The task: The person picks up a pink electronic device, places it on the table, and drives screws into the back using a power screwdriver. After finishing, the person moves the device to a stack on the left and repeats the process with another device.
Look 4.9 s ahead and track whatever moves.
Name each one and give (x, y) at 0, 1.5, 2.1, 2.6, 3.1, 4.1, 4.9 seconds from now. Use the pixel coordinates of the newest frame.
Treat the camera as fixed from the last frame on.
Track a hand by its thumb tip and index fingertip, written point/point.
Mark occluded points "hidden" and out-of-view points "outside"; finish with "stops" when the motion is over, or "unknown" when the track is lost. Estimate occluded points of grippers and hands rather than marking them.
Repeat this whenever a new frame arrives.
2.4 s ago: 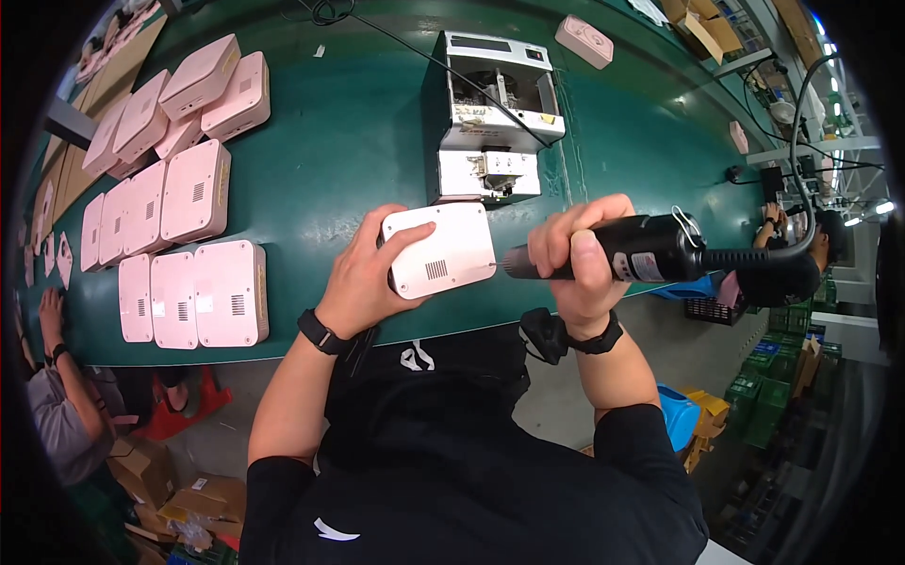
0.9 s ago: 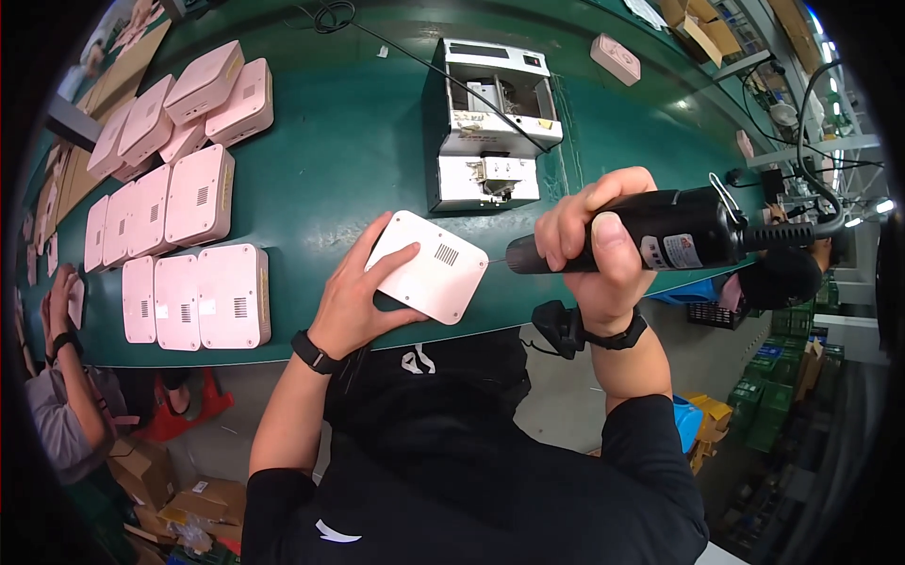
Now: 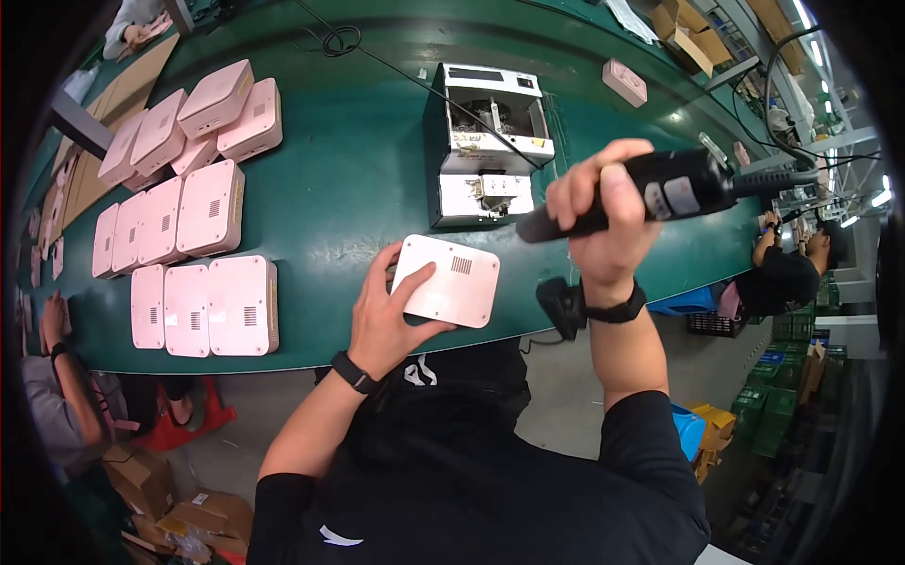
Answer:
black power screwdriver: (636, 195) (568, 175) (615, 261) (631, 271) (625, 254) (616, 182) (611, 175)
pink electronic device: (445, 281) (476, 281) (349, 177) (418, 29) stops
pink electronic device: (242, 305) (242, 305) (242, 305) (258, 295) (437, 292) (454, 272) (458, 272)
left hand: (444, 326)/(434, 263) (449, 322)/(461, 265) (314, 193)/(360, 194) (312, 298)/(264, 249) (420, 342)/(443, 286) (439, 315)/(449, 257) (443, 310)/(453, 254)
right hand: (597, 171)/(598, 160) (544, 169)/(542, 163) (612, 234)/(619, 228) (629, 251)/(629, 246) (618, 231)/(618, 226) (586, 153)/(583, 156) (578, 149)/(578, 150)

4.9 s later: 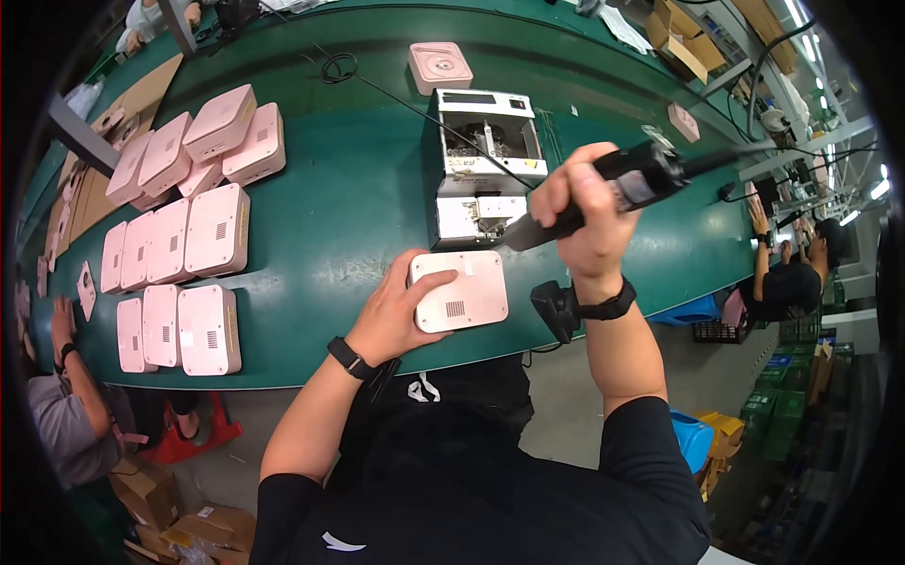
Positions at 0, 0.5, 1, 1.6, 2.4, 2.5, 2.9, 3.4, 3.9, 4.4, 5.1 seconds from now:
black power screwdriver: (601, 194) (593, 188) (568, 197) (590, 177) (543, 218) (543, 216) (561, 206) (588, 166) (602, 262) (585, 267) (604, 221)
pink electronic device: (458, 291) (467, 287) (467, 287) (482, 289) (480, 291) (481, 291) (475, 297) (440, 286) (440, 285) (441, 281) (456, 282)
left hand: (445, 328)/(453, 274) (455, 324)/(466, 271) (455, 324)/(467, 271) (468, 325)/(480, 272) (472, 326)/(487, 275) (474, 326)/(488, 276) (462, 329)/(476, 279) (430, 323)/(437, 270) (429, 320)/(435, 267) (430, 320)/(435, 266) (446, 316)/(453, 264)
right hand: (568, 169)/(568, 171) (563, 163)/(561, 167) (534, 180)/(533, 180) (575, 146)/(570, 147) (485, 211)/(499, 196) (482, 214)/(498, 200) (539, 184)/(530, 175) (568, 144)/(564, 149) (576, 245)/(570, 233) (549, 258)/(550, 246) (584, 196)/(574, 188)

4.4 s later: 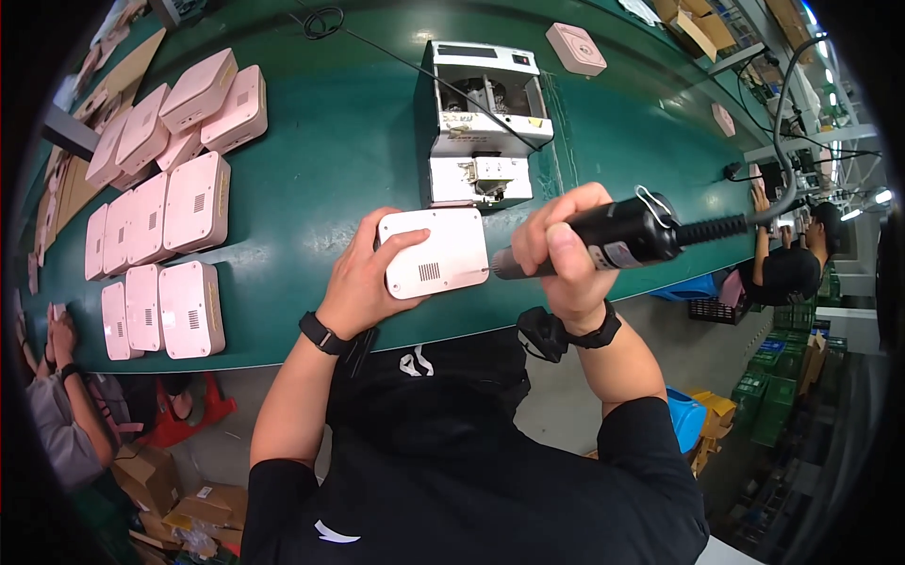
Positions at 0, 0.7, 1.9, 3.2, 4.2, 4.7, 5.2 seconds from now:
black power screwdriver: (594, 240) (619, 190) (619, 157) (518, 289) (606, 242) (608, 235) (612, 250)
pink electronic device: (433, 251) (423, 271) (431, 280) (385, 300) (326, 206) outside outside
pink electronic device: (191, 309) (191, 309) (191, 309) (191, 309) (191, 309) (191, 309) (218, 320)
left hand: (422, 292)/(426, 235) (438, 289)/(446, 232) (451, 298)/(461, 242) (461, 294)/(468, 240) (322, 201)/(372, 193) (343, 297)/(311, 253) (256, 310)/(191, 287)
right hand: (555, 229)/(556, 215) (598, 161)/(585, 151) (601, 123)/(593, 113) (462, 296)/(479, 264) (618, 218)/(606, 215) (620, 205)/(608, 223) (621, 217)/(611, 230)

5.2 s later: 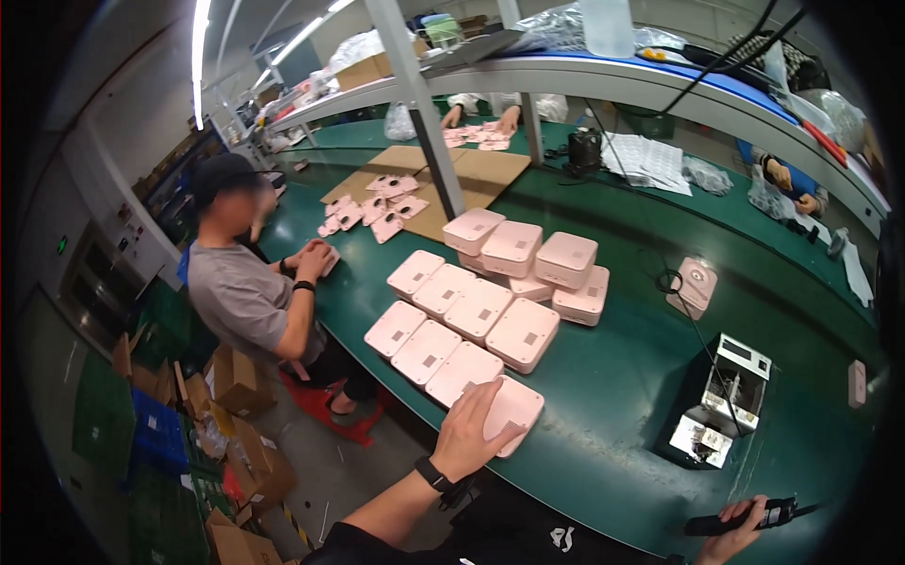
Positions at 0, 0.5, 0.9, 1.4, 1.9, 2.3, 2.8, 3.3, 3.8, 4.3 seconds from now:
black power screwdriver: (744, 518) (746, 513) (744, 508) (739, 513) (745, 511) (792, 477) (781, 452) (762, 458) (777, 446) (766, 447)
pink electronic device: (508, 415) (510, 415) (511, 416) (568, 464) (594, 494) (627, 487) (632, 485) (637, 483) (647, 484) (652, 487)
left hand: (519, 427)/(493, 379) (527, 451)/(514, 397) (524, 458)/(525, 408) (547, 497)/(584, 475) (564, 514)/(609, 485) (598, 510)/(644, 470) unknown
right hand: (764, 496)/(752, 504) (765, 488)/(755, 497) (761, 483)/(750, 497) (754, 488)/(750, 495) (744, 486)/(752, 487) (790, 449)/(787, 452) (770, 425)/(771, 424) (753, 439)/(753, 442) (764, 416)/(765, 418) (758, 424)/(756, 426)

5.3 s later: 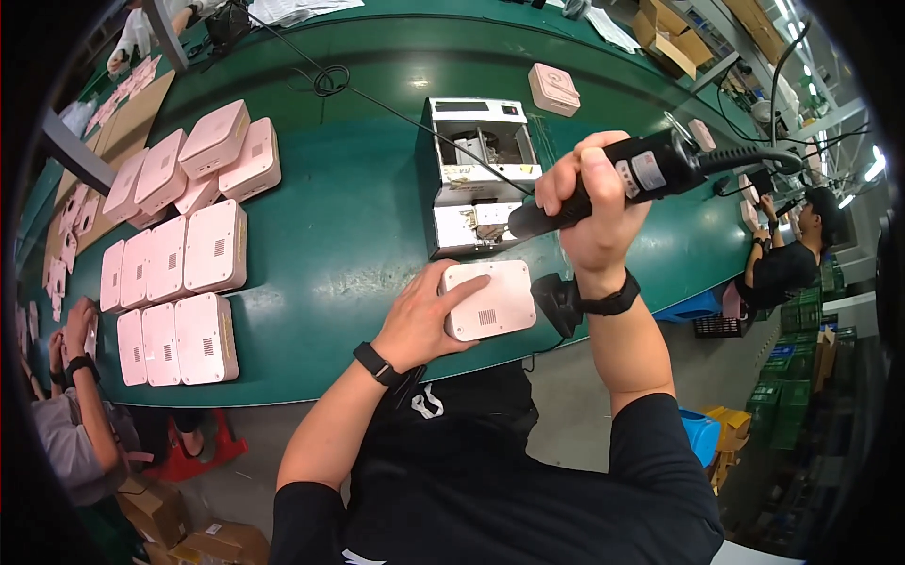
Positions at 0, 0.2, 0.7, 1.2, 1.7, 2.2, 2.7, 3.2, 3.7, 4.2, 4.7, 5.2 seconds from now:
black power screwdriver: (611, 181) (588, 176) (559, 194) (557, 236) (570, 243) (537, 232) (621, 241) (625, 211) (595, 212) (554, 217) (619, 196) (587, 203)
pink electronic device: (488, 299) (493, 297) (493, 292) (493, 297) (496, 298) (494, 293) (382, 311) (396, 317) (443, 311) (441, 313) (467, 310) (485, 302)
left hand: (471, 341)/(486, 280) (477, 336)/(493, 276) (478, 328)/(493, 273) (478, 333)/(490, 281) (478, 333)/(489, 283) (479, 327)/(495, 274) (421, 379)/(387, 317) (397, 359)/(387, 293) (437, 353)/(435, 296) (437, 353)/(432, 296) (460, 353)/(461, 295) (477, 343)/(479, 286)
right hand: (589, 152)/(584, 155) (561, 154)/(557, 156) (513, 189)/(515, 182) (513, 232)/(518, 208) (538, 248)/(539, 216) (500, 226)/(510, 211) (605, 212)/(602, 205) (604, 179)/(600, 181) (562, 182)/(557, 187) (514, 204)/(517, 200) (584, 167)/(580, 169) (559, 178)/(554, 181)

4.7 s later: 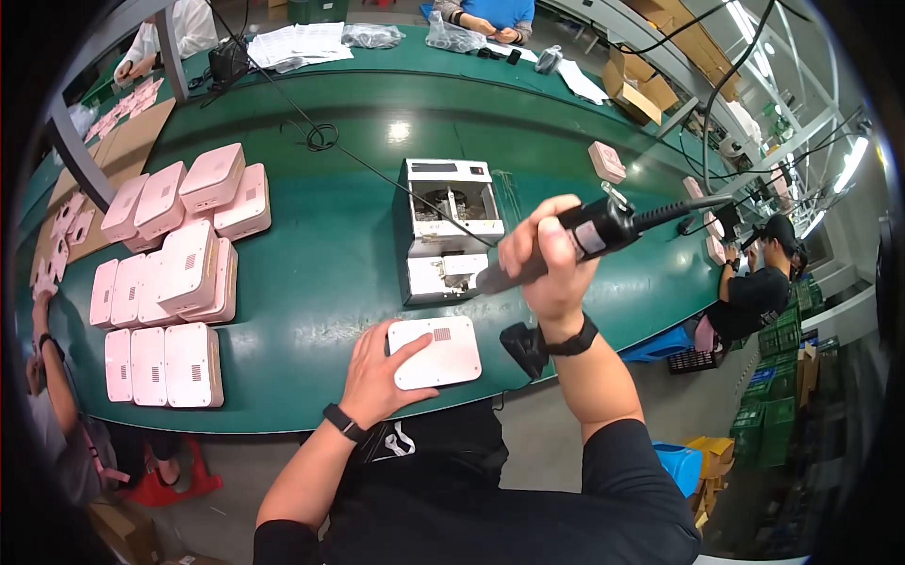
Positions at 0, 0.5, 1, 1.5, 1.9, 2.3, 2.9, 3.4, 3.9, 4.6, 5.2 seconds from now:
black power screwdriver: (561, 243) (533, 251) (517, 254) (504, 253) (494, 258) (525, 222) (481, 260) (459, 256) (563, 310) (560, 310) (554, 307)
pink electronic device: (434, 352) (451, 344) (446, 346) (448, 344) (448, 349) (464, 341) (460, 342) (462, 341) (330, 357) (355, 122) (355, 122)
pink electronic device: (187, 266) (187, 266) (187, 266) (187, 266) (187, 266) (187, 266) (187, 266) (187, 266) (187, 266) (184, 265) (416, 363)
left hand: (429, 391)/(428, 338) (445, 383)/(445, 329) (443, 382)/(443, 329) (446, 381)/(444, 328) (448, 381)/(446, 329) (457, 377)/(460, 324) (459, 374)/(464, 323) (454, 378)/(458, 326) (302, 372)/(343, 362) (217, 285)/(169, 261) (398, 403)/(413, 362)
right hand: (530, 220)/(528, 222) (508, 231)/(505, 234) (494, 242)/(493, 236) (476, 244)/(477, 240) (470, 242)/(477, 245) (510, 203)/(506, 206) (445, 258)/(451, 251) (444, 239)/(446, 235) (564, 286)/(562, 282) (564, 289)/(558, 286) (545, 286)/(548, 281)

